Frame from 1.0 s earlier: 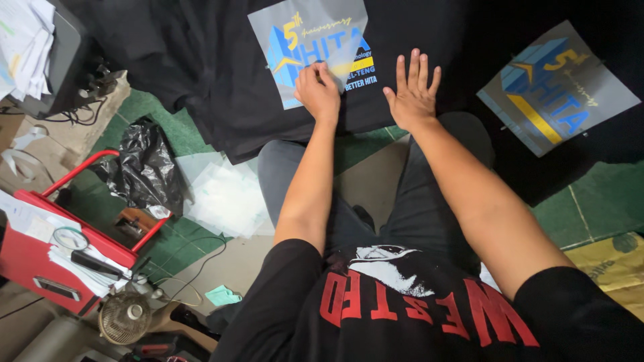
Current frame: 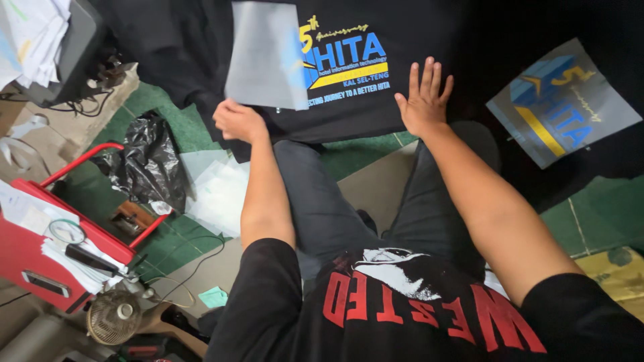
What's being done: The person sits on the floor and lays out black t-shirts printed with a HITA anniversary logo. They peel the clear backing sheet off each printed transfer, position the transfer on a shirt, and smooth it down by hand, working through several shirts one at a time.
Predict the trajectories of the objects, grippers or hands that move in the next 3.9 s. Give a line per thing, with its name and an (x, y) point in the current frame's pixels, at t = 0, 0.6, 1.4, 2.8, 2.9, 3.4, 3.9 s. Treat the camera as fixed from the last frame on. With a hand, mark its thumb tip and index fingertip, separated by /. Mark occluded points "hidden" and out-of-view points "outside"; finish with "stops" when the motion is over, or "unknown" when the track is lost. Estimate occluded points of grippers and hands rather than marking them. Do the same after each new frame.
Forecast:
translucent transfer backing sheet: (266, 56) (201, 182) (228, 206) stops
left hand: (224, 95)/(223, 98) (205, 228)/(205, 226) (239, 243)/(237, 246) (410, 202)/(410, 193) (405, 203)/(405, 195) (397, 198)/(393, 191) (397, 191)/(393, 184)
right hand: (394, 93)/(415, 60) (386, 81)/(404, 47) (376, 52)/(385, 3) (542, 205)/(517, 199) (556, 203)/(518, 197) (556, 199)/(537, 196) (601, 239)/(596, 234)

